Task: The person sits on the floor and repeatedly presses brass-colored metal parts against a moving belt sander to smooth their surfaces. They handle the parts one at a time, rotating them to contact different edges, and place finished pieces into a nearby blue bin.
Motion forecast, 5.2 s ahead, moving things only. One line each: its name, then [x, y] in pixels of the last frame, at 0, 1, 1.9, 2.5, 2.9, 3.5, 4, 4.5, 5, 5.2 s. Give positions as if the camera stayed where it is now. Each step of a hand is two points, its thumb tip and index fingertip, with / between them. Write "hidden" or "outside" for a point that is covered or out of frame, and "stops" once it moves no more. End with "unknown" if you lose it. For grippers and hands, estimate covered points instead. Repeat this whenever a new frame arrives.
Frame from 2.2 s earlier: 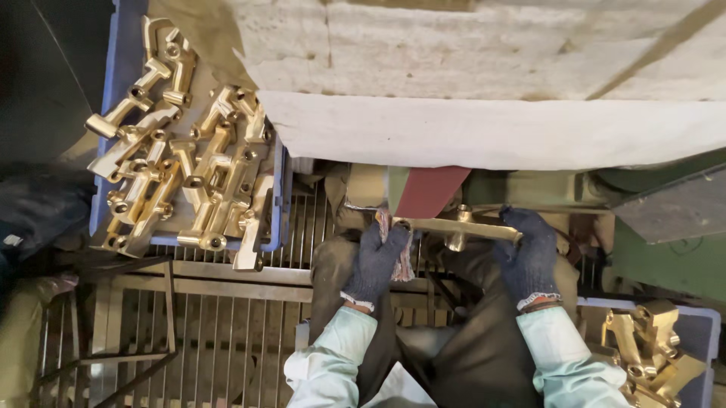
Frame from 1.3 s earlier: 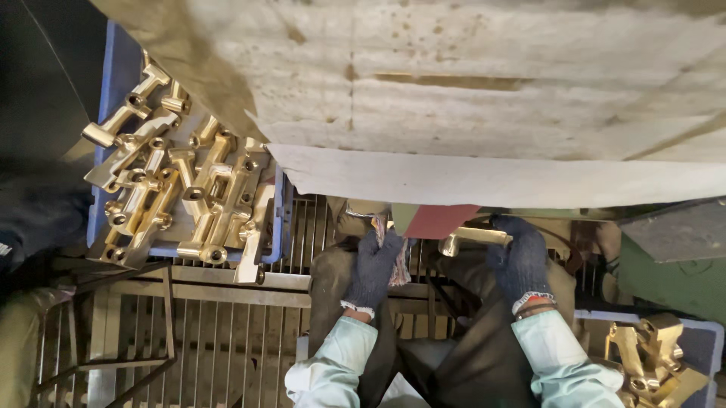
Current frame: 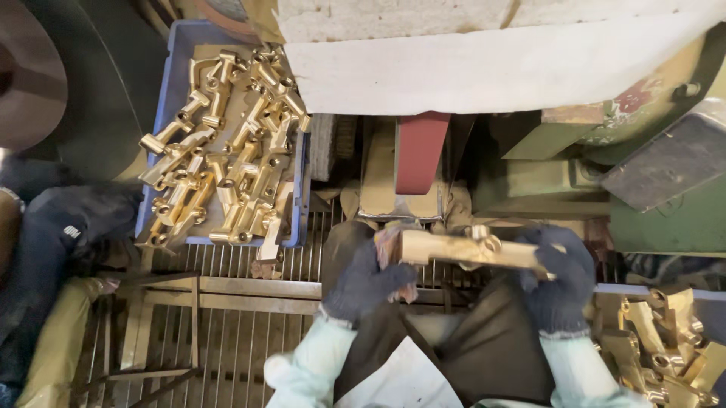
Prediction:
long brass faucet body: [476, 250] [433, 215] [440, 213] [442, 214] [454, 213] [493, 342] [497, 344] [465, 215] stops
frayed multicolored rag: [391, 252] [377, 239] [386, 240] [388, 241] [401, 239] [379, 300] [378, 308] [398, 232] [403, 239] [397, 236]
left hand: [410, 271]/[414, 242] [378, 225]/[380, 223] [386, 217]/[391, 218] [387, 219]/[393, 220] [402, 216]/[411, 220] [405, 363]/[411, 295] [408, 371]/[408, 297] [408, 213]/[411, 210] [406, 219]/[413, 220] [406, 223]/[408, 218]
right hand: [550, 253]/[539, 242] [479, 213]/[473, 198] [493, 196]/[485, 193] [489, 202]/[486, 193] [507, 196]/[500, 195] [536, 357]/[570, 363] [553, 364]/[584, 345] [525, 205]/[515, 202] [516, 200]/[509, 197] [515, 223]/[519, 206]

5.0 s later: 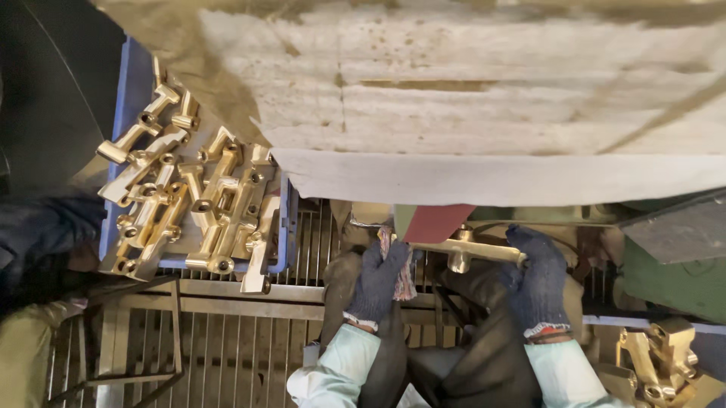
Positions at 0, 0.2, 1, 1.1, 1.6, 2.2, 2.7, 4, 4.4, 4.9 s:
long brass faucet body: [461, 247] [466, 256] [473, 394] [456, 362] [437, 270] [435, 247] [446, 250] [392, 265] [393, 248] [390, 248]
frayed multicolored rag: [398, 267] [393, 271] [344, 394] [337, 375] [362, 288] [375, 265] [417, 261] [347, 279] [350, 268] [344, 273]
left hand: [402, 247]/[409, 246] [403, 259]/[405, 250] [390, 405]/[383, 356] [386, 387]/[376, 343] [397, 289]/[380, 260] [373, 239]/[373, 232] [374, 217]/[392, 210] [328, 250]/[336, 235] [331, 228]/[341, 221] [326, 240]/[328, 233]
right hand: [522, 236]/[513, 229] [522, 267]/[527, 248] outside/[555, 371] [501, 369]/[525, 320] [509, 262]/[478, 231] [496, 241]/[484, 224] [480, 253]/[496, 241] [471, 279]/[476, 248] [470, 246]/[484, 218] [468, 233]/[453, 220]

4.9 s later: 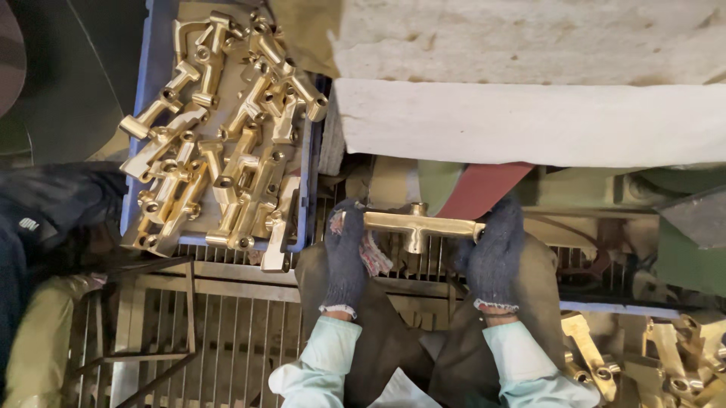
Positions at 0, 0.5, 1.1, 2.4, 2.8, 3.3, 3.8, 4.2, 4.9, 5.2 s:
long brass faucet body: [417, 224] [408, 227] [408, 232] [415, 270] [415, 222] [409, 228] [408, 247] [452, 387] [462, 360] [464, 302]
frayed multicolored rag: [369, 249] [364, 254] [394, 259] [360, 284] [364, 247] [359, 249] [347, 282] [347, 337] [332, 335] [359, 316]
left hand: [351, 215]/[352, 210] [372, 235]/[352, 219] [436, 241]/[383, 224] [340, 256]/[346, 231] [350, 212]/[347, 199] [358, 224]/[346, 205] [369, 257]/[354, 242] [366, 348]/[372, 332] [391, 363]/[379, 332] [411, 328]/[393, 282]
right hand: [502, 208]/[484, 197] [475, 199]/[454, 202] [429, 190]/[412, 196] [517, 280]/[519, 238] [498, 206]/[488, 188] [473, 210]/[463, 205] [484, 214]/[461, 213] outside/[430, 363] [555, 376]/[525, 328] [532, 283]/[506, 250]

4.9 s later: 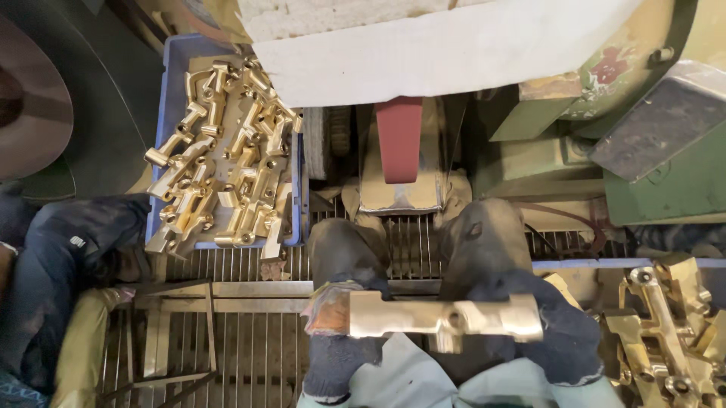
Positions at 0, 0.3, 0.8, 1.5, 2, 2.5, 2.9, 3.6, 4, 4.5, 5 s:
long brass faucet body: [446, 317] [431, 252] [422, 196] [440, 199] [445, 261] [390, 216] [390, 201] [378, 202] [375, 258] [403, 325] [221, 196]
frayed multicolored rag: [329, 308] [338, 270] [353, 211] [418, 218] [365, 271] [354, 241] [359, 228] [329, 224] [327, 315] [297, 379] [188, 218]
left hand: [385, 331]/[371, 303] [384, 276]/[366, 240] [381, 196]/[375, 199] [382, 181]/[410, 173] [367, 271]/[367, 250] [338, 218]/[343, 210] [341, 197]/[346, 197] [346, 200]/[333, 200] [374, 264]/[357, 252] [349, 327]/[325, 290] [224, 190]/[180, 204]
right hand: [525, 314]/[500, 280] [490, 230]/[469, 209] [468, 165]/[452, 180] [461, 192]/[483, 180] [542, 267]/[522, 223] [467, 210]/[470, 181] [446, 183]/[458, 158] [432, 177]/[426, 178] [394, 233]/[395, 219] [464, 277]/[453, 253] [437, 286]/[429, 267]

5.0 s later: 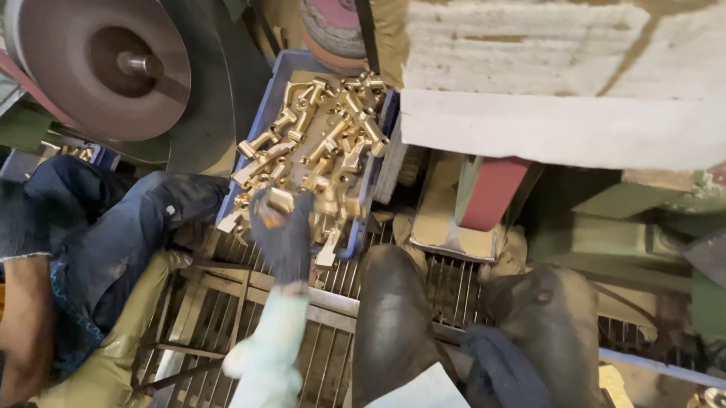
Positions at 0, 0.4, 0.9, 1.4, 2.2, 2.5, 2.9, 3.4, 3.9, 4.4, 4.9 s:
long brass faucet body: [304, 202] [325, 185] [340, 183] stops
frayed multicolored rag: [270, 213] [326, 224] [355, 302] [417, 305] [447, 307] [427, 317] [449, 317] [454, 314] [451, 248] [444, 252] [444, 253]
brass faucet body with cylindrical ends: hidden hidden hidden outside outside [508, 380] [513, 368] [487, 341] [468, 287] [456, 287] [456, 290]
left hand: [308, 197]/[265, 199] [312, 198]/[316, 205] [363, 290]/[362, 287] [430, 303]/[429, 294] [459, 340]/[464, 316] [473, 349]/[480, 318] [488, 353]/[480, 317] [486, 353]/[483, 297] [470, 269]/[471, 241] [461, 258]/[452, 253] [463, 260]/[455, 255]
right hand: [478, 343]/[474, 321] [476, 329]/[472, 309] [537, 382]/[540, 359] outside outside [461, 383]/[498, 334] [520, 405]/[517, 330] [469, 374]/[475, 336] [449, 305]/[463, 281] [441, 296]/[443, 274] [441, 301]/[446, 278]

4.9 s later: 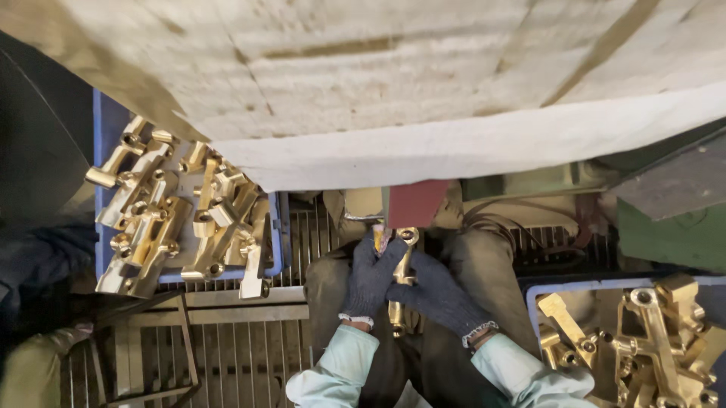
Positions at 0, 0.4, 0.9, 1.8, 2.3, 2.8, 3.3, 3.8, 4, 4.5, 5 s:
frayed multicolored rag: [380, 237] [378, 235] [378, 263] [381, 315] [384, 342] [401, 336] [393, 280] [385, 238] stops
brass faucet body with cylindrical ends: [402, 280] [400, 280] [408, 270] [429, 364] [438, 358] [447, 340] [420, 294] [400, 276] stops
left hand: [401, 241]/[392, 233] [399, 236]/[400, 227] [409, 275]/[394, 248] [402, 369]/[383, 328] [407, 362]/[398, 327] [426, 355]/[410, 299] [425, 297]/[412, 255] [404, 247]/[403, 231] [401, 246]/[396, 239] [401, 244]/[398, 241] [404, 241]/[402, 238]
right hand: [389, 293]/[389, 263] [387, 290]/[386, 257] [392, 305]/[400, 268] [491, 355]/[478, 323] outside/[432, 360] [429, 379]/[426, 335] [399, 318]/[403, 289] [383, 290]/[386, 262] [383, 289]/[386, 265] [382, 289]/[385, 264] [390, 289]/[391, 266]

